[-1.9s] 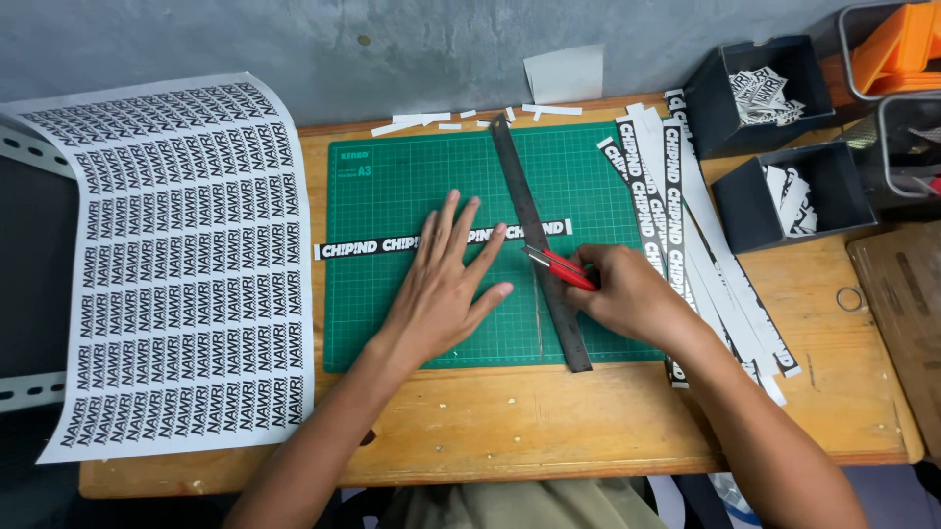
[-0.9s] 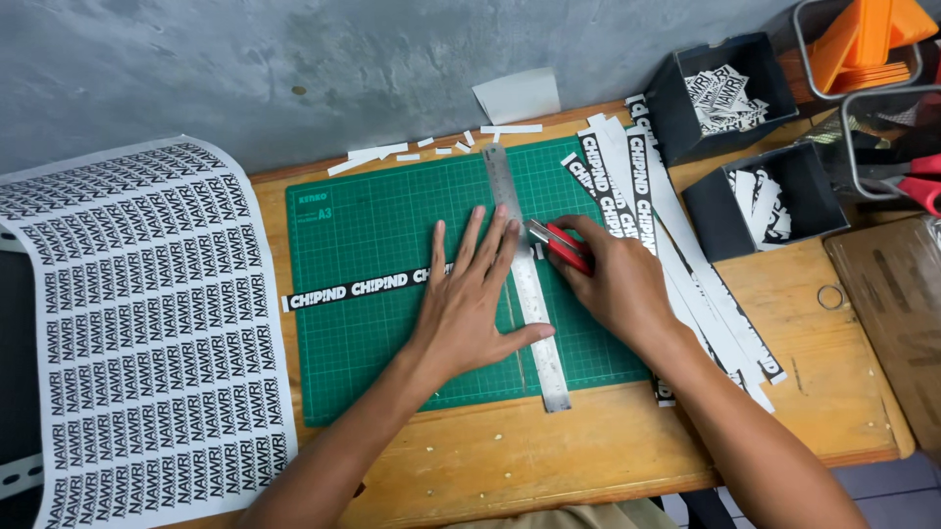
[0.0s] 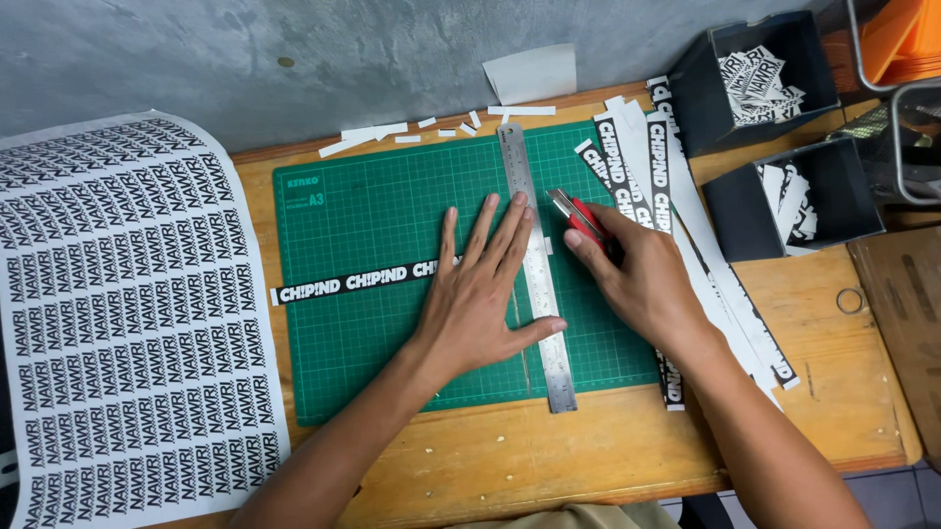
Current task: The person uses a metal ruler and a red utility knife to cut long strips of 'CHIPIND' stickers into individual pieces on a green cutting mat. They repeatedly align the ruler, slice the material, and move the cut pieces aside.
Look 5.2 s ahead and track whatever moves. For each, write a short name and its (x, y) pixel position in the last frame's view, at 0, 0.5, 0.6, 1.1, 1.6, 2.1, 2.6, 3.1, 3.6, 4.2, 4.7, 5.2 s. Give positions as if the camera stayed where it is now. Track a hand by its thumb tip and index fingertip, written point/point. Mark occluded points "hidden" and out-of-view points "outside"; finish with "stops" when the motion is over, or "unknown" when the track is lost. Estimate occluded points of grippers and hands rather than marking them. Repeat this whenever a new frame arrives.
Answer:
metal ruler: (537, 267) (537, 266) (537, 265) (538, 265) (535, 265) (534, 265) (535, 272) (530, 279) (532, 280) (506, 285) (462, 299) (463, 294)
red utility knife: (582, 222) (578, 222) (578, 222) (577, 223) (566, 261) (557, 269) (574, 286) (581, 267) (571, 268) (563, 273) (551, 280) (530, 257)
left hand: (570, 325)/(532, 212) (568, 322)/(533, 210) (569, 323)/(533, 211) (561, 310)/(535, 216) (559, 314)/(537, 254) (551, 318)/(536, 262) (555, 319)/(534, 264) (550, 321)/(531, 261) (570, 334)/(539, 240) (540, 344)/(513, 245) (500, 361)/(467, 260) (489, 348)/(468, 255)
right hand: (570, 235)/(577, 209) (575, 229)/(578, 208) (574, 228)/(578, 207) (584, 234)/(583, 209) (574, 288)/(567, 237) (564, 300)/(562, 240) (572, 314)/(569, 264) (586, 298)/(584, 245) (576, 298)/(578, 241) (570, 299)/(567, 244) (560, 306)/(551, 252) (530, 283)/(524, 230)

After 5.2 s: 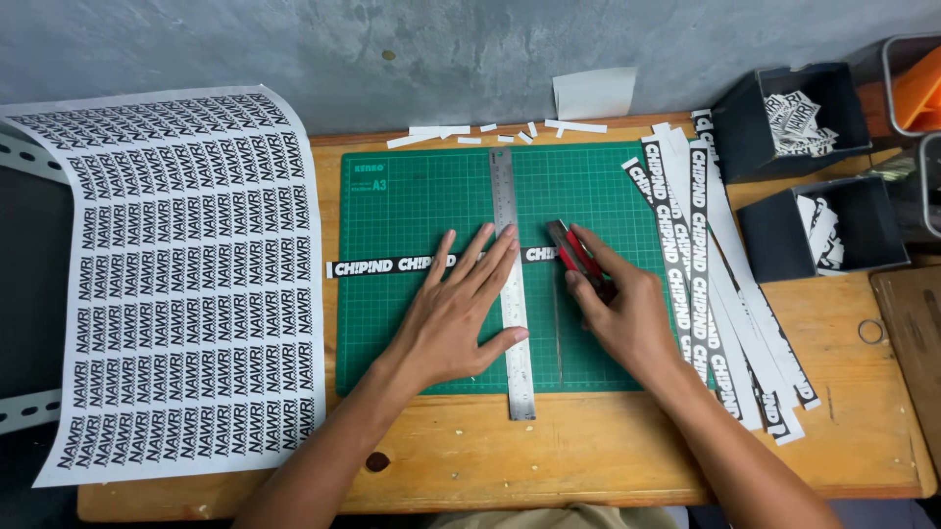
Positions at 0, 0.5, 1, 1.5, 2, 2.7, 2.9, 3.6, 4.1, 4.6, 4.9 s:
red utility knife: (576, 256) (573, 258) (572, 258) (571, 260) (572, 258) (598, 241) (611, 242) (602, 244) stops
left hand: (531, 335)/(520, 247) (529, 333)/(519, 243) (528, 330)/(519, 242) (526, 332)/(521, 243) (528, 333)/(515, 242) (527, 331)/(515, 242) (526, 330)/(514, 240) (525, 330)/(515, 241) (528, 331)/(514, 267) stops
right hand: (574, 279)/(572, 230) (572, 280)/(572, 233) (570, 280)/(570, 231) (571, 280)/(571, 234) (571, 280)/(571, 235) (594, 259)/(598, 214) (606, 248)/(612, 206) (599, 261)/(606, 219) stops

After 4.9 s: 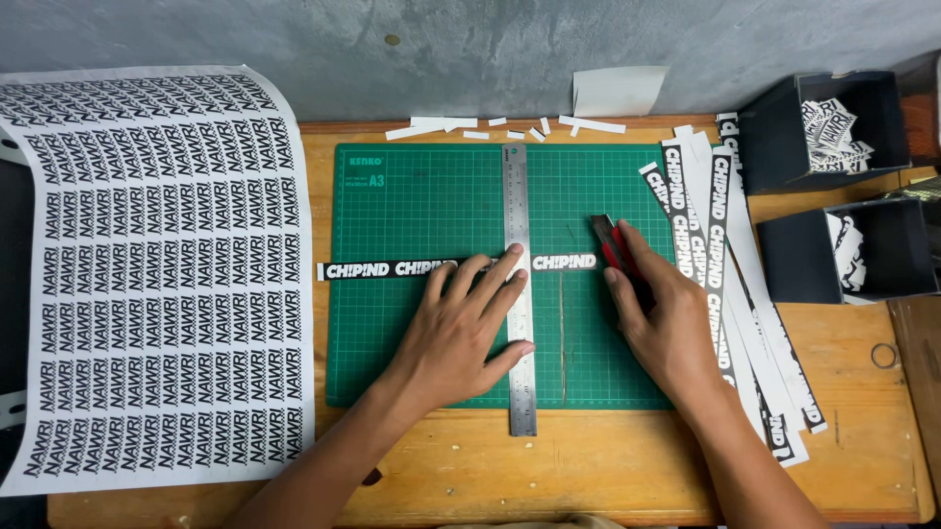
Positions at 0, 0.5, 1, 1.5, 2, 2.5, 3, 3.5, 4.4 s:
red utility knife: (617, 256) (617, 256) (616, 255) (564, 298) (545, 291) (544, 288) (540, 306) (563, 290) (550, 312)
long CHIPIND sticker strip: (457, 266) (457, 266) (457, 267) (454, 268) (451, 270) (450, 270) (449, 268) (448, 269) (419, 270)
right hand: (609, 275)/(621, 225) (609, 276)/(621, 226) (610, 275)/(623, 227) (559, 329)/(565, 269) (543, 327)/(550, 266) (545, 323)/(549, 267) (545, 354)/(542, 285) (567, 325)/(566, 262) (555, 349)/(552, 285)

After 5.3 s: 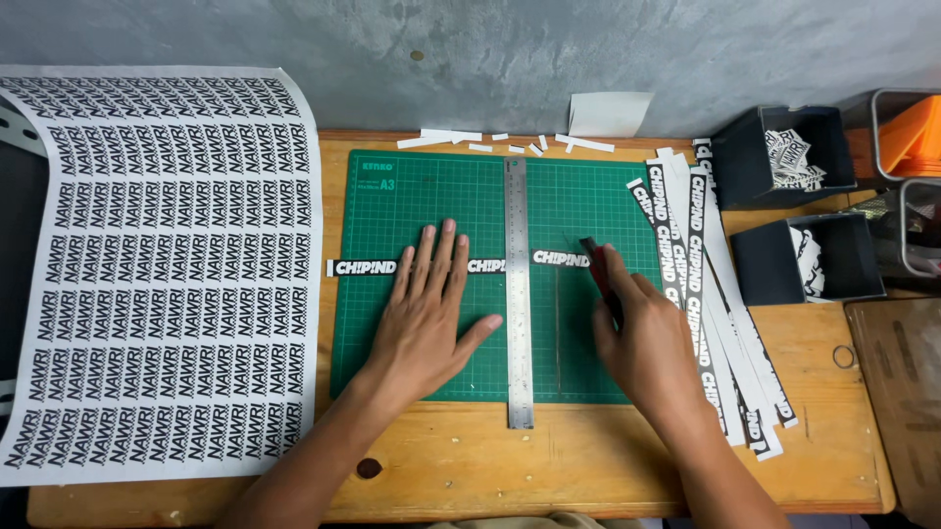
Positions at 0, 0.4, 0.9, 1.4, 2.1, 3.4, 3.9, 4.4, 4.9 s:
red utility knife: (603, 275) (574, 276) (583, 280) (562, 281) (555, 270) (558, 268) (611, 245) (590, 252) (590, 251)
long CHIPIND sticker strip: (426, 266) (433, 267) (444, 271) (461, 274) (477, 269) stops
single CHIPIND sticker: (562, 259) (566, 257) (609, 254) stops
left hand: (501, 317)/(464, 240) (522, 325)/(474, 241) (529, 318)/(482, 241) (513, 327)/(490, 255) (542, 340)/(528, 254) (522, 339)/(513, 254) stops
right hand: (606, 309)/(607, 254) (581, 312)/(579, 256) (594, 316)/(589, 259) (568, 318)/(566, 256) (554, 302)/(565, 230) (560, 302)/(570, 232) (598, 276)/(630, 209) (587, 280)/(604, 211) (588, 283)/(604, 210)

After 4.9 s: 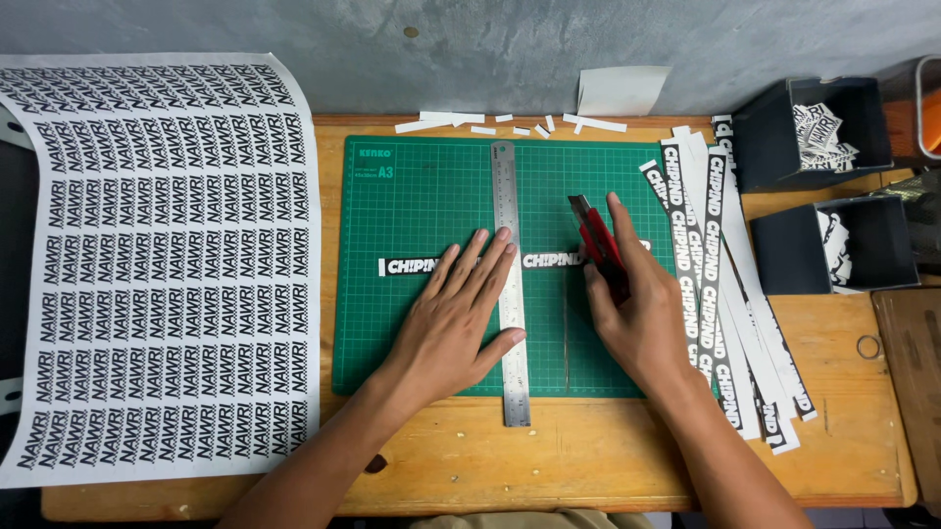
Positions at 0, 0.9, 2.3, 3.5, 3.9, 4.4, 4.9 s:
red utility knife: (598, 242) (624, 238) (619, 240) (610, 244) (618, 238) (568, 286) (536, 283)
left hand: (528, 334)/(515, 247) (528, 334)/(516, 248) (528, 336)/(513, 251) (524, 331)/(514, 249) (523, 333)/(513, 251) (523, 337)/(506, 268) (516, 335)/(507, 270)
right hand: (597, 275)/(613, 199) (615, 269)/(645, 193) (610, 274)/(635, 197) (602, 275)/(625, 199) (608, 269)/(633, 196) (565, 315)/(571, 259) (536, 320)/(536, 260)

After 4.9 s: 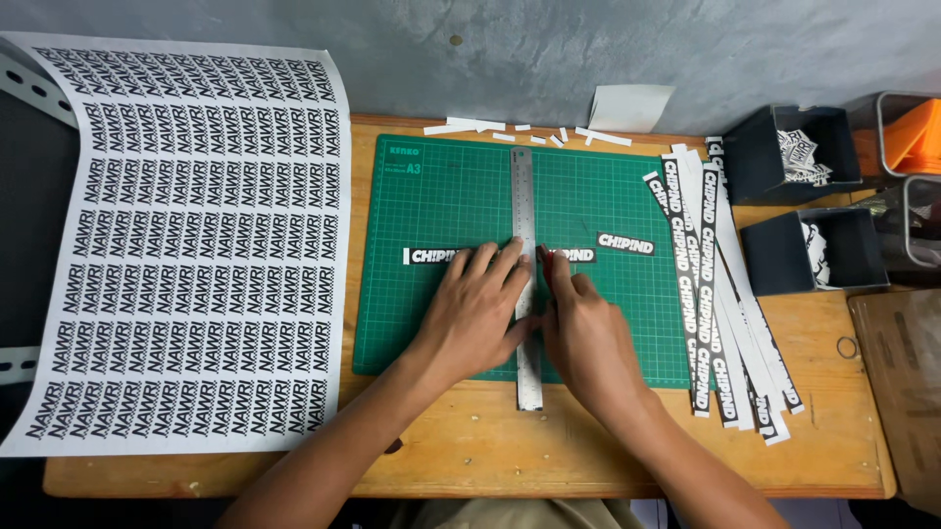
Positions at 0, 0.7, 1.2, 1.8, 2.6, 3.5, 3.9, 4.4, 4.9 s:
red utility knife: (553, 276) (583, 308) (573, 287) (546, 282) (584, 291) (610, 304) (575, 280) (563, 288) (569, 284)
long CHIPIND sticker strip: (498, 256) (488, 257) (471, 257) (470, 257) (472, 259) (476, 259) (501, 268) (518, 253) (525, 257)
single CHIPIND sticker: hidden (567, 257) (567, 257) (566, 256) (568, 250) (594, 159) stops
left hand: (532, 325)/(526, 263) (533, 326)/(528, 262) (535, 327)/(530, 257) (534, 326)/(529, 258) (535, 325)/(560, 259) (513, 287)/(467, 226) (499, 302)/(485, 233) (521, 315)/(517, 241) (536, 329)/(523, 252)
right hand: (552, 311)/(553, 255) (577, 337)/(586, 285) (570, 316)/(573, 262) (552, 315)/(549, 255) (580, 307)/(573, 256) (609, 326)/(608, 264) (570, 305)/(574, 245) (560, 316)/(578, 240) (565, 310)/(586, 235)

